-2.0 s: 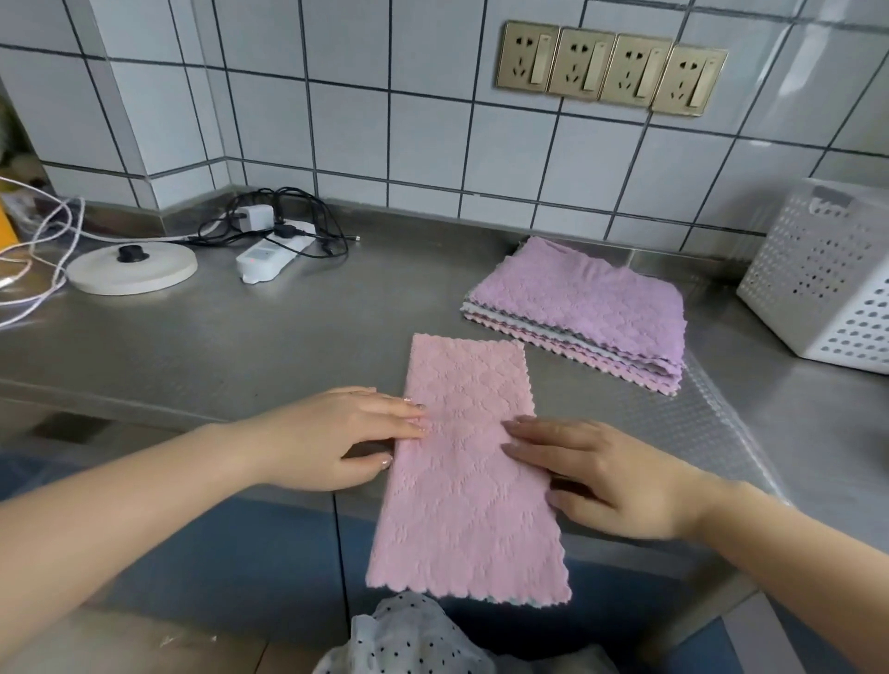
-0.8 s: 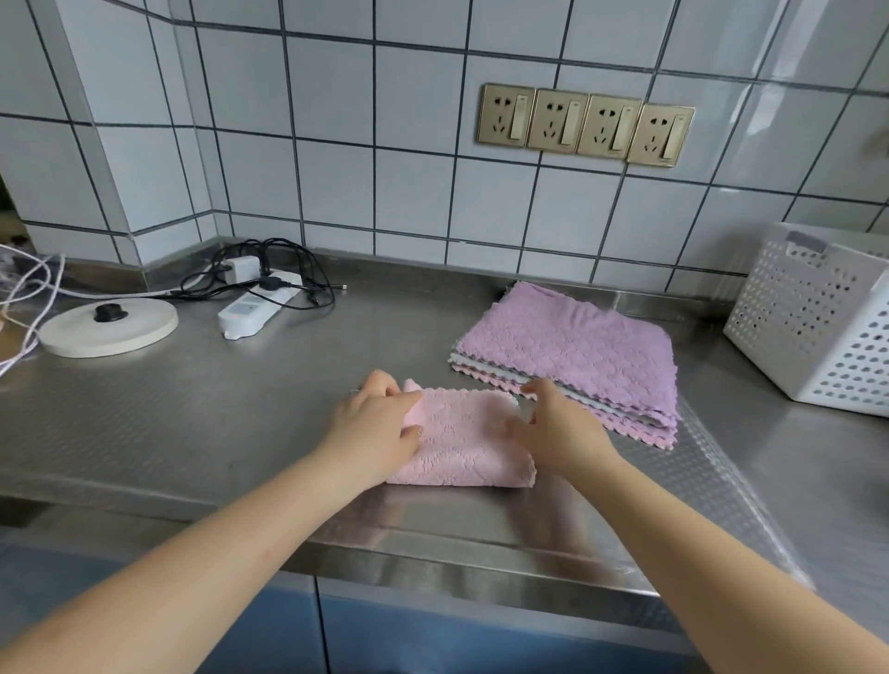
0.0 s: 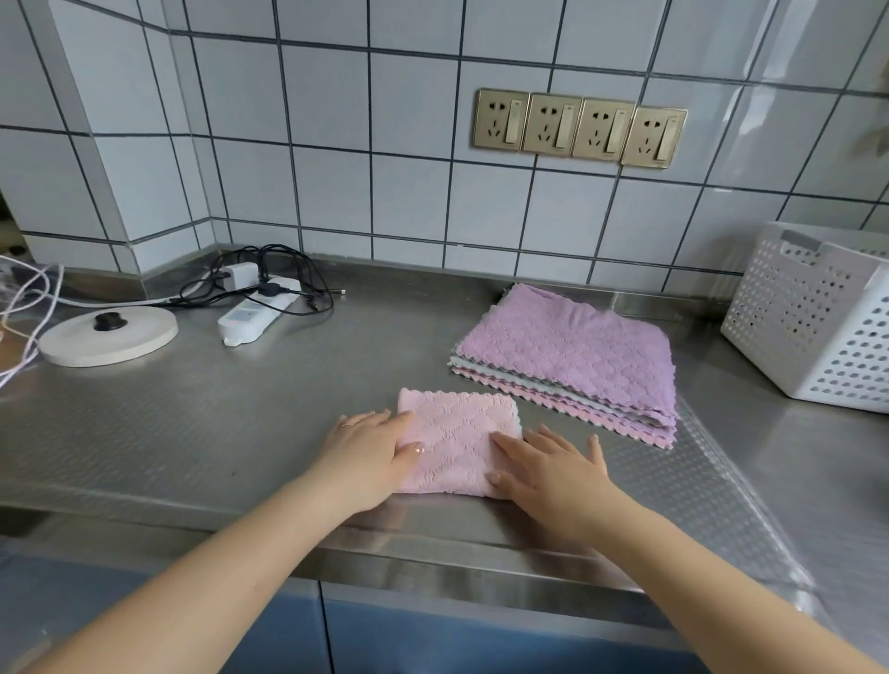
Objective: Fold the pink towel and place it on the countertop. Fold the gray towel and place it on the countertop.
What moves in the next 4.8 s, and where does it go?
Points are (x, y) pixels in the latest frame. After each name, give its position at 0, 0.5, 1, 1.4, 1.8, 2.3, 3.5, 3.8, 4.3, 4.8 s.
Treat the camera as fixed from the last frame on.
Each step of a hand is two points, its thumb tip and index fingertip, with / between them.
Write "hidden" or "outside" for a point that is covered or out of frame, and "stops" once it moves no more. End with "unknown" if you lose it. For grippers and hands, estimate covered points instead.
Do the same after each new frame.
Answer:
pink towel with green backing: (456, 442) (389, 396) (368, 343) (371, 339) (363, 340) stops
gray and purple towel: (574, 349) (574, 349) (574, 349) (574, 349) (574, 349) (577, 334) (567, 315) (555, 435) (550, 523) (535, 486)
left hand: (415, 439)/(412, 406) (338, 388)/(358, 340) (320, 337)/(336, 305) (349, 348)/(337, 327) (422, 347)/(428, 346) (528, 367)/(526, 364) (486, 305)/(506, 303) (472, 421)/(458, 427) (432, 484)/(449, 465) (430, 430)/(434, 378)
right hand: (490, 468)/(494, 424) (408, 424)/(413, 387) (378, 360)/(390, 339) (368, 376)/(371, 347) (486, 368)/(488, 360) (594, 371)/(594, 391) (645, 317)/(647, 333) (628, 434)/(632, 452) (669, 532)/(660, 532) (624, 436)/(646, 444)

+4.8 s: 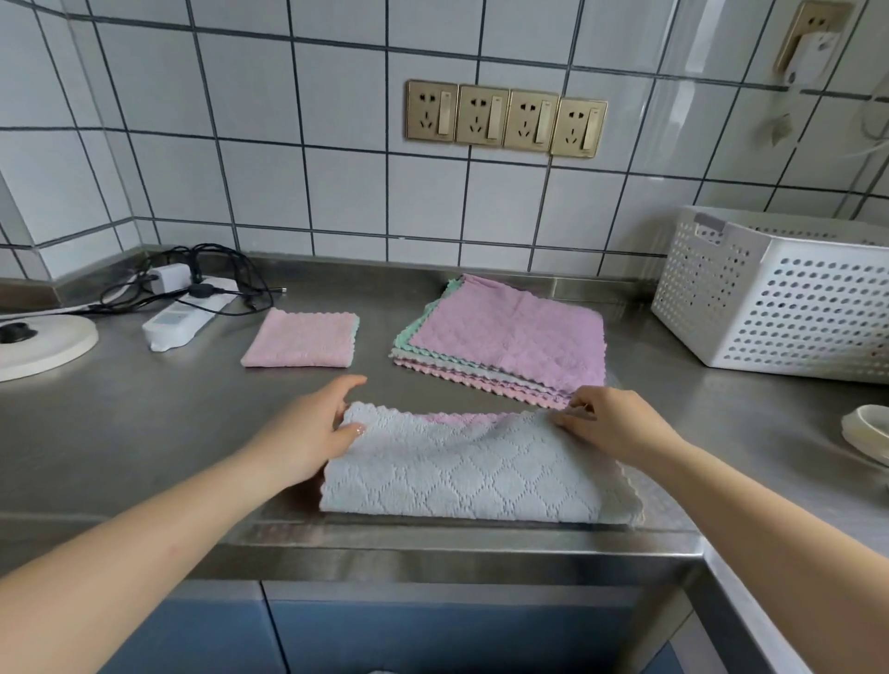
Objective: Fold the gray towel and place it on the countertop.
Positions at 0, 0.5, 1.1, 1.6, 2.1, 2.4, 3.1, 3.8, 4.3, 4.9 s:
gray and purple towel: (472, 467) (471, 463) (473, 461) (470, 464) (456, 447) (466, 451) (434, 528) (431, 526) (432, 534) (421, 530)
left hand: (365, 421)/(368, 369) (361, 415)/(355, 362) (449, 445)/(459, 413) (429, 454)/(411, 408) (498, 544)/(507, 544) (439, 541)/(471, 539) (342, 506)/(380, 496) (357, 628)/(376, 566) outside/(384, 588) (394, 670)/(360, 584)
right hand: (553, 412)/(574, 417) (557, 408)/(570, 406) (461, 438)/(447, 408) (507, 461)/(520, 413) (484, 413)/(469, 412) (476, 413)/(465, 414) (493, 490)/(483, 476) (517, 583)/(486, 553) (530, 613)/(498, 573) (540, 595)/(502, 593)

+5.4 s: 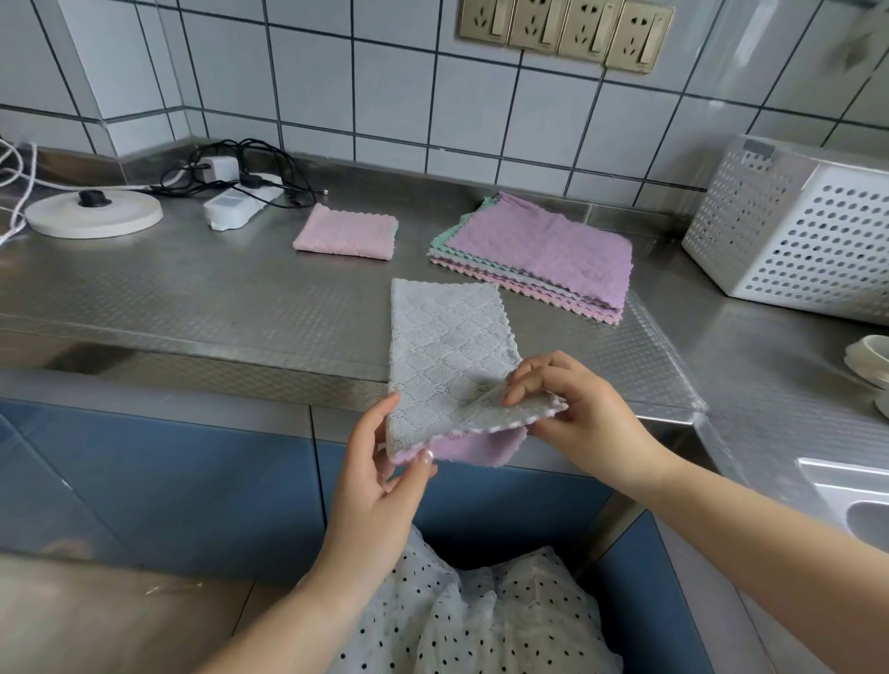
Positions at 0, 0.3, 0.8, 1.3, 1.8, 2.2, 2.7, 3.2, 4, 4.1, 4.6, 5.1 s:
gray and purple towel: (456, 372) (454, 372) (452, 375) (446, 384) (447, 389) (447, 371) (465, 325) (461, 332) (449, 318) (459, 313) (456, 332) (450, 319)
left hand: (430, 453)/(412, 392) (414, 440)/(411, 394) (400, 453)/(419, 420) (386, 449)/(395, 417) (385, 463)/(404, 429) (418, 483)/(403, 409) (414, 293)/(423, 304) (431, 317)/(439, 296) (446, 303)/(460, 272) (444, 317)/(455, 286) (436, 310)/(418, 279) (414, 301)/(431, 263)
right hand: (519, 422)/(503, 404) (515, 428)/(501, 427) (520, 417)/(512, 419) (501, 459)/(493, 440) (549, 445)/(503, 405) (513, 409)/(497, 413) (512, 300)/(535, 336) (492, 305)/(508, 324) (453, 285)/(451, 269) (442, 312)/(433, 291) (473, 324)/(501, 300) (492, 307)/(496, 263)

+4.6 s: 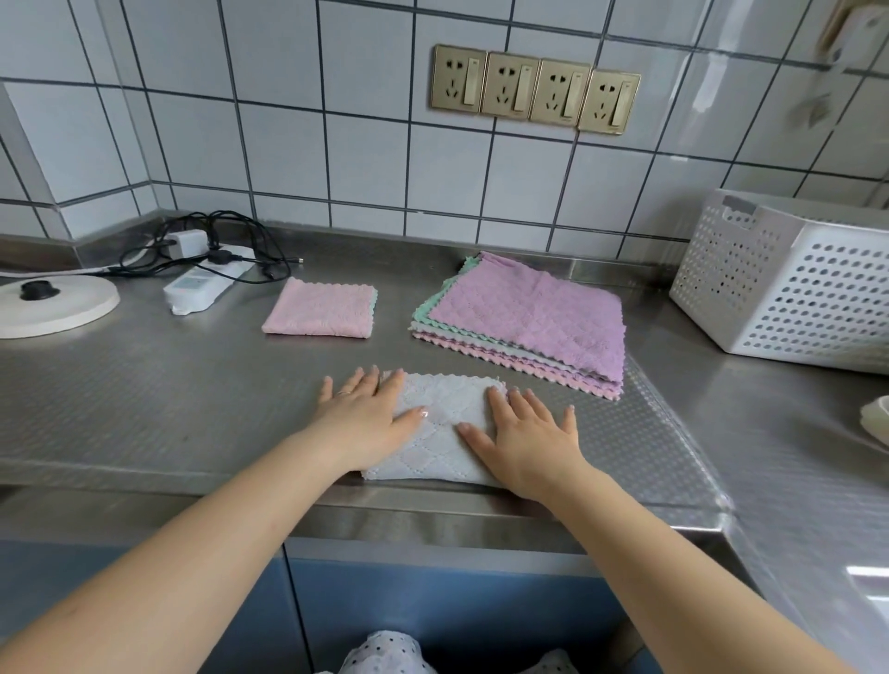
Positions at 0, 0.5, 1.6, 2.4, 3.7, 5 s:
gray and purple towel: (444, 428) (436, 418) (325, 298) (331, 305) (321, 301) (321, 301)
gray and purple towel: (532, 314) (532, 314) (532, 314) (532, 314) (537, 302) (494, 455)
left hand: (421, 403)/(399, 363) (396, 395)/(413, 350) (297, 293)/(296, 276) (319, 296)/(304, 278) (453, 315)/(472, 315) (381, 413)/(379, 410)
right hand: (463, 418)/(492, 382) (483, 397)/(483, 346) (360, 301)/(349, 290) (345, 301)/(362, 294) (555, 342)/(529, 332) (588, 423)/(604, 436)

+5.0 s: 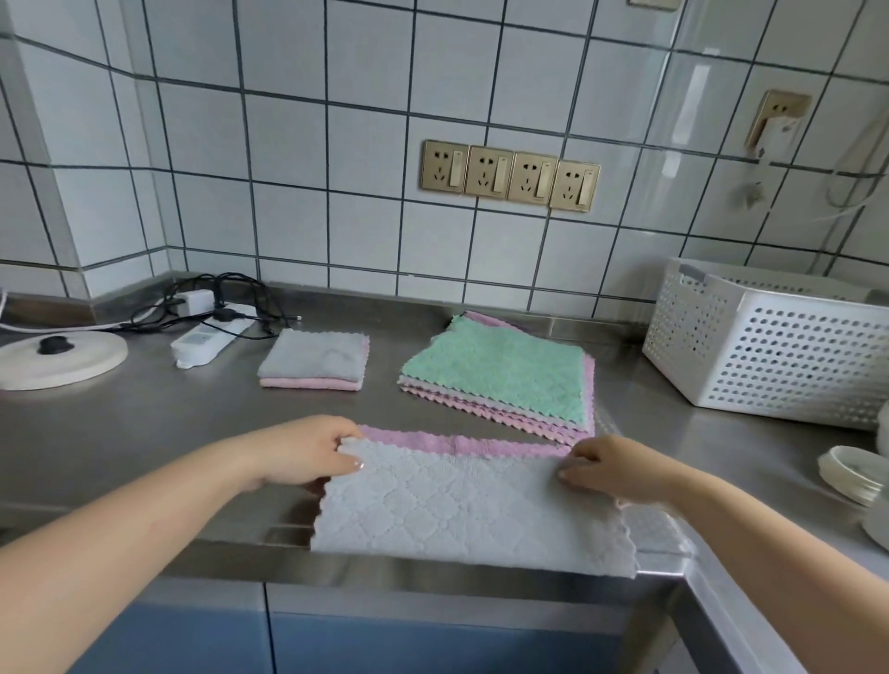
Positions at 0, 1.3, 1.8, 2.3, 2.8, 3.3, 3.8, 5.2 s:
gray and purple towel: (472, 503) (469, 480) (474, 485) (476, 479) (459, 509) (421, 548) (425, 456) (417, 460)
left hand: (367, 461)/(365, 459) (442, 469)/(445, 431) (410, 463)/(398, 425) (500, 551)/(514, 554) (424, 556)/(442, 566) (314, 576)/(380, 534) (378, 478)/(378, 482) (409, 451)/(412, 418)
right hand: (558, 471)/(574, 484) (455, 475)/(467, 439) (525, 475)/(542, 441) (541, 479)/(524, 472) (522, 508)/(491, 506) (514, 563)/(468, 523) (474, 454)/(497, 487) (423, 446)/(422, 421)

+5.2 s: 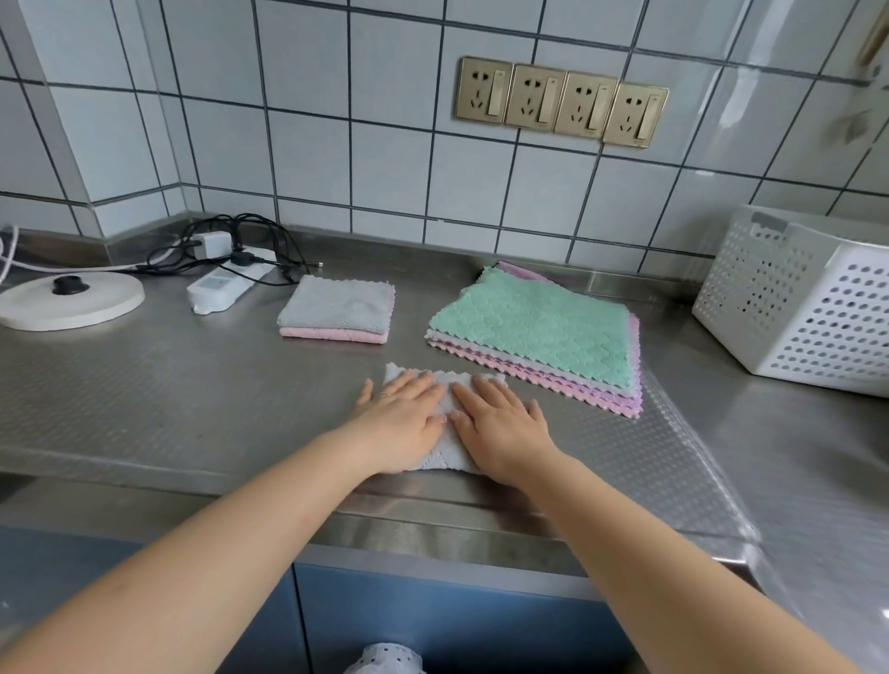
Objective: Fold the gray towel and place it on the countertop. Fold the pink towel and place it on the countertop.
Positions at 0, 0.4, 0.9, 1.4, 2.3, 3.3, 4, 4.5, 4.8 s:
gray and purple towel: (447, 421) (446, 420) (432, 407) (357, 284) (337, 294) stops
green and pink towel: (539, 324) (539, 324) (539, 324) (539, 324) (539, 324) (539, 324) (541, 309) (549, 305) (546, 283)
left hand: (439, 411)/(443, 375) (415, 408)/(399, 369) (390, 393)/(412, 349) (330, 275)/(327, 249) (317, 287)/(312, 270) (371, 294)/(376, 280) (500, 338)/(488, 336) (461, 312)/(473, 315) (461, 265)/(477, 265)
right hand: (454, 407)/(453, 379) (493, 418)/(498, 384) (472, 386)/(479, 346) (394, 287)/(403, 259) (365, 293)/(378, 281) (407, 299)/(407, 296) (535, 336)/(540, 348) (601, 353)/(590, 353) (614, 302)/(604, 295)

